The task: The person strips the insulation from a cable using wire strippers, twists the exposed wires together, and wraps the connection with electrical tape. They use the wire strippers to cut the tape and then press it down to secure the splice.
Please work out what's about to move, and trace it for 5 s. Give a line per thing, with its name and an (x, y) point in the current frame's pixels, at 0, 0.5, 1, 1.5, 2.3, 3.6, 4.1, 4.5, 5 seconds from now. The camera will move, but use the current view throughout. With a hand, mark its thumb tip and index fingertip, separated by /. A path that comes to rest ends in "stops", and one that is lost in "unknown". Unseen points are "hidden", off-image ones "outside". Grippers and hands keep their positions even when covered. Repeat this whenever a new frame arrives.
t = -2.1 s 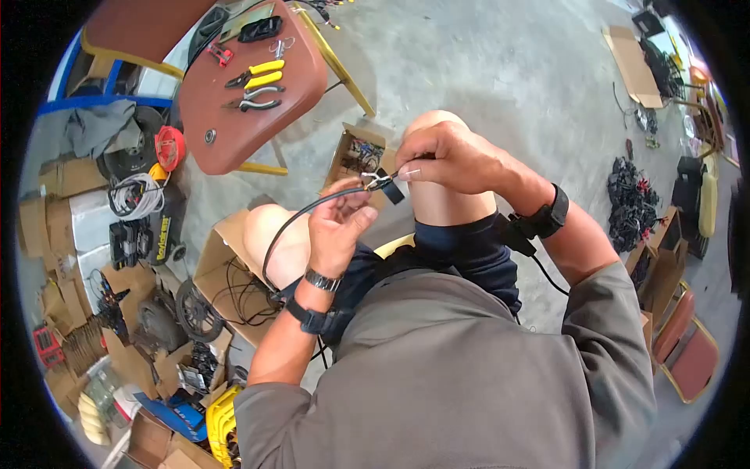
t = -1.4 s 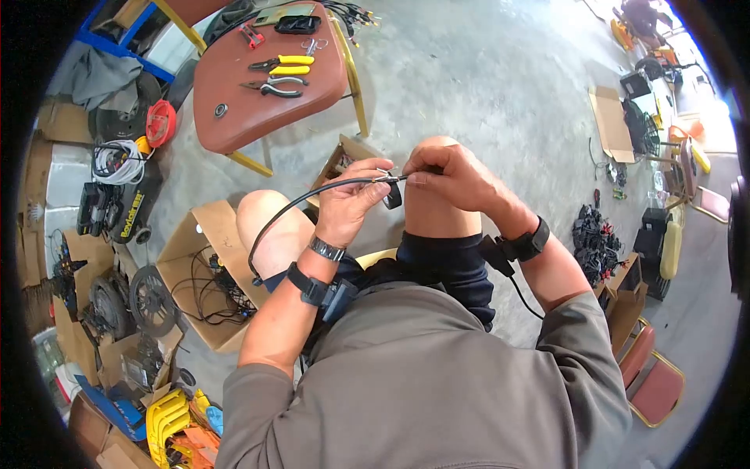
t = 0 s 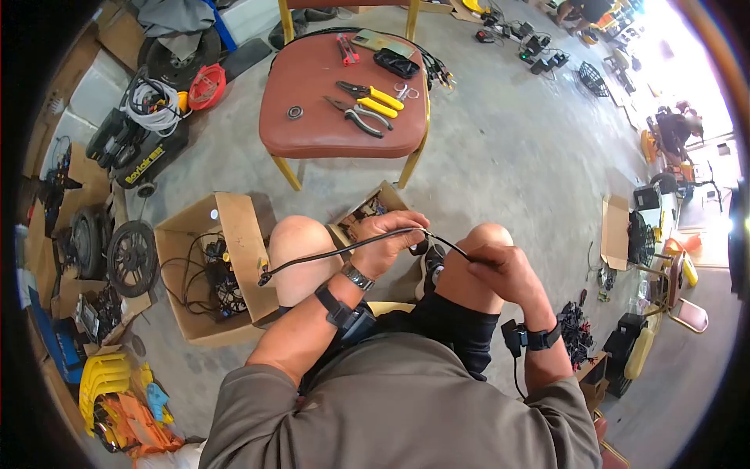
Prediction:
black spliced cable: (420, 229) (420, 236) (410, 231) (417, 233) (420, 258) (426, 260) stops
black electrical tape roll: (418, 245) (418, 251) (411, 235) (421, 231) (428, 258) (433, 262) stops
gray-handled needle-nose pliers: (355, 115) (355, 115) (353, 114) (398, 117) (427, 303) (412, 293) (414, 296) stops
left hand: (422, 236)/(424, 230) (423, 244)/(418, 235) (416, 236)/(409, 227) (415, 239)/(409, 231) (408, 262)/(409, 253) (410, 264)/(410, 268) stops
right hand: (474, 266)/(472, 256) (433, 168)/(432, 158) (363, 126)/(366, 105) (413, 127)/(402, 127) (440, 323)/(433, 310) (418, 313)/(415, 283) (418, 311)/(420, 282) (416, 311)/(417, 294) (427, 315)/(422, 298)

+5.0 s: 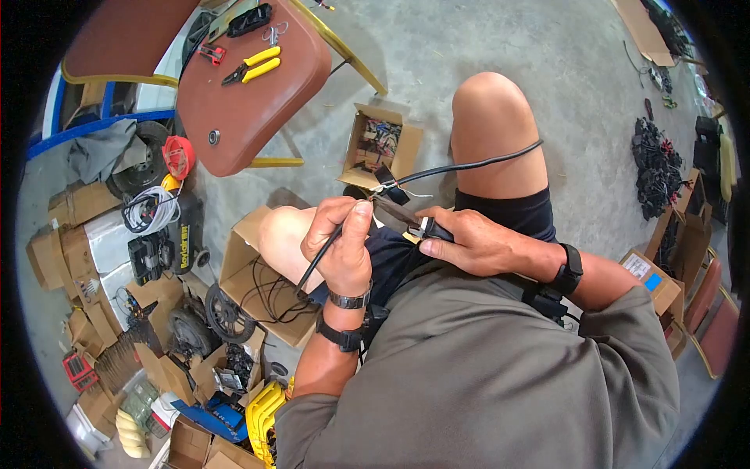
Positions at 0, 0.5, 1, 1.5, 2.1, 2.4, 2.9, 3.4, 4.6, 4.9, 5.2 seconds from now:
black spliced cable: (381, 189) (385, 189) (388, 187) (385, 186) (382, 194) (384, 200) (388, 179) (378, 170) (379, 184) (394, 179) (395, 181)
black electrical tape roll: (391, 185) (392, 186) (391, 179) (391, 186) (396, 193) (397, 196) (389, 162) (375, 152) (403, 184) (405, 178) (406, 177)
gray-handled needle-nose pliers: (420, 225) (415, 220) (401, 214) (406, 218) (430, 233) (456, 241) (374, 102) (251, 101) stops
left hand: (365, 206)/(364, 209) (366, 210)/(369, 218) (367, 209)/(369, 212) (369, 209)/(369, 214) (360, 211)/(367, 197) (358, 206)/(372, 199) (386, 199)/(382, 178) (376, 185)/(372, 169) (400, 196)/(377, 152) (406, 187)/(403, 166) (404, 190)/(398, 177)
right hand: (424, 247)/(418, 223) (413, 242)/(407, 212) (403, 237)/(397, 206) (406, 241)/(409, 218) (443, 255)/(436, 230) (466, 264)/(453, 239) (387, 116)/(391, 122) (263, 101)/(243, 93) (412, 177)/(393, 169) (388, 112)/(377, 108) (290, 65)/(285, 59)

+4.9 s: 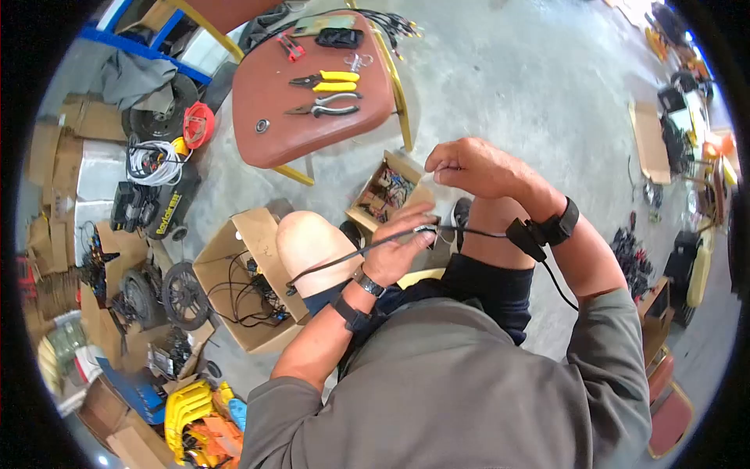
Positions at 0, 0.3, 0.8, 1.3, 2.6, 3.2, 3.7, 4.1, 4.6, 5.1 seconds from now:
black spliced cable: (422, 229) (425, 231) (403, 226) (406, 215) (418, 223) (418, 222) (417, 222) (415, 222) (411, 213) (402, 191)
black electrical tape roll: (431, 231) (435, 230) (425, 232) (415, 234) (426, 249) (426, 247) (427, 246) (428, 247) (428, 236) (428, 214)
gray-handled needle-nose pliers: (319, 109) (319, 109) (322, 109) (498, 113) (462, 202) (458, 199) (458, 203) (460, 204) (464, 207) (428, 193)
left hand: (430, 238)/(432, 221) (429, 240)/(428, 228) (413, 229)/(409, 219) (413, 219)/(416, 210) (419, 228)/(421, 216) (420, 228)/(419, 215) (422, 227)/(420, 213) (423, 230)/(422, 214) (425, 215)/(422, 209) (421, 189)/(422, 190)
right hand: (442, 176)/(432, 169) (371, 100)/(367, 92) (336, 120)/(344, 102) (488, 141)/(458, 130) (499, 187)/(474, 164) (494, 187)/(471, 161) (491, 197)/(473, 168) (488, 199)/(476, 176) (489, 214)/(492, 194) (450, 208)/(460, 205)

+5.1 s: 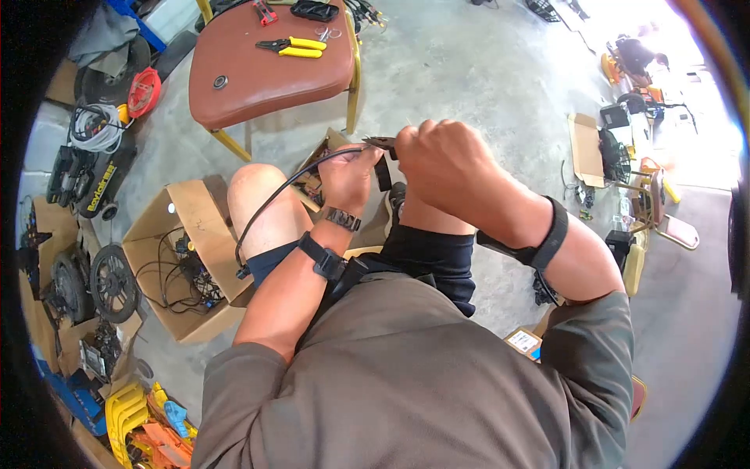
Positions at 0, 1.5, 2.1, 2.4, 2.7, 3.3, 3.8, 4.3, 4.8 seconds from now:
black spliced cable: (359, 150) (380, 194) (385, 195) (386, 192) (382, 187) (361, 154) (355, 142) (365, 165) (368, 186)
black electrical tape roll: (382, 174) (387, 222) (394, 219) (393, 217) (390, 215) (376, 187) (377, 170) (372, 194) (371, 209)
gray-handled needle-nose pliers: (391, 145) (402, 160) (391, 169) (396, 172) (399, 169) (416, 145) (400, 138) (435, 154) (421, 151)
left hand: (378, 149)/(379, 151) (382, 205)/(382, 202) (390, 211)/(391, 207) (392, 208)/(389, 204) (387, 201)/(386, 195) (372, 157)/(371, 153) (371, 139)/(373, 146) (371, 167)/(374, 168) (368, 193)/(372, 181)
right hand: (412, 161)/(422, 159) (422, 146)/(401, 133) (411, 154)/(384, 141) (413, 155)/(390, 145) (415, 154)/(399, 143) (436, 151)/(440, 140) (429, 140)/(434, 136) (447, 168)/(455, 161) (426, 173)/(427, 169)

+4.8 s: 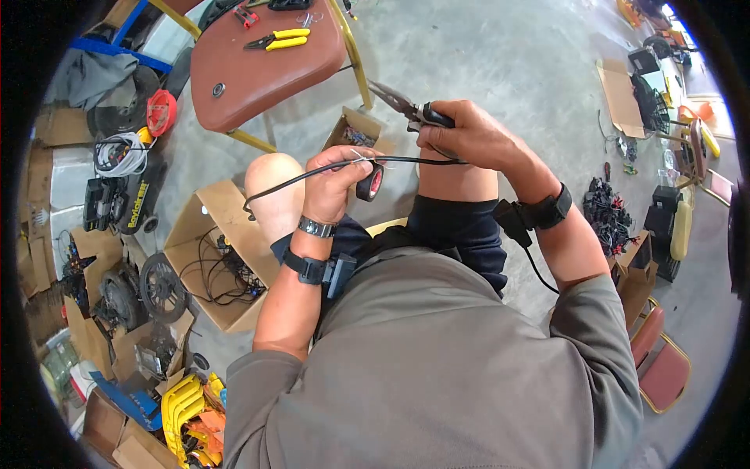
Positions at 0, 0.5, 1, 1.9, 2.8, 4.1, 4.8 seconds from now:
black spliced cable: (363, 159) (362, 163) (352, 168) (347, 156) (357, 168) (346, 153) (355, 157)
black electrical tape roll: (370, 182) (378, 184) (374, 185) (356, 149) (368, 175) (353, 149) (366, 171)
gray-handled needle-nose pliers: (417, 113) (402, 110) (383, 107) (264, 68) stops
left hand: (366, 166)/(370, 153) (356, 171)/(367, 157) (358, 169)/(369, 167) (328, 207)/(329, 188) (314, 181)/(303, 182) (314, 177)/(303, 161) (346, 164)/(342, 154)
right hand: (423, 135)/(427, 131) (409, 131)/(420, 129) (386, 122)/(399, 118) (333, 97)/(328, 87) (412, 154)/(410, 149) (412, 142)/(410, 137) (413, 154)/(411, 146)

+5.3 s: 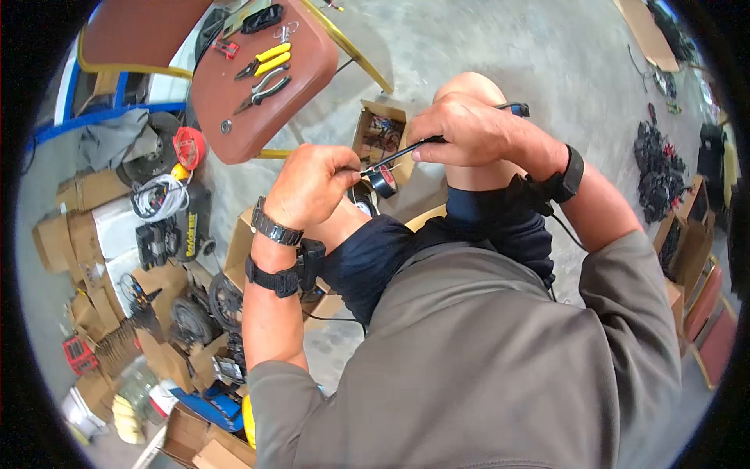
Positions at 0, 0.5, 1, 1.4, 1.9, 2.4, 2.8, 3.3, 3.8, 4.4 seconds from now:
black electrical tape roll: (383, 183) (381, 183) (383, 182) (383, 179) (379, 183) (382, 179) (361, 172) (372, 157) (372, 157) (386, 161)
gray-handled needle-nose pliers: (259, 94) (259, 94) (259, 94) (259, 94) (259, 94) (259, 94) (259, 94) (261, 95) (266, 59) (297, 82)
left hand: (354, 177)/(355, 169) (346, 177)/(350, 172) (342, 176)/(352, 170) (346, 174)/(355, 164) (343, 178)/(349, 154) (346, 180)/(354, 157) (327, 193)/(320, 184) (358, 221)/(355, 217) (365, 221)/(361, 216) (352, 207)/(346, 206)
right hand: (424, 156)/(424, 147) (425, 155)/(422, 151) (425, 154)/(421, 151) (425, 156)/(423, 150) (425, 156)/(422, 150) (423, 152)/(421, 141) (333, 88)/(323, 78) (279, 89)/(258, 78) (287, 62)/(284, 73) (312, 87)/(307, 79)

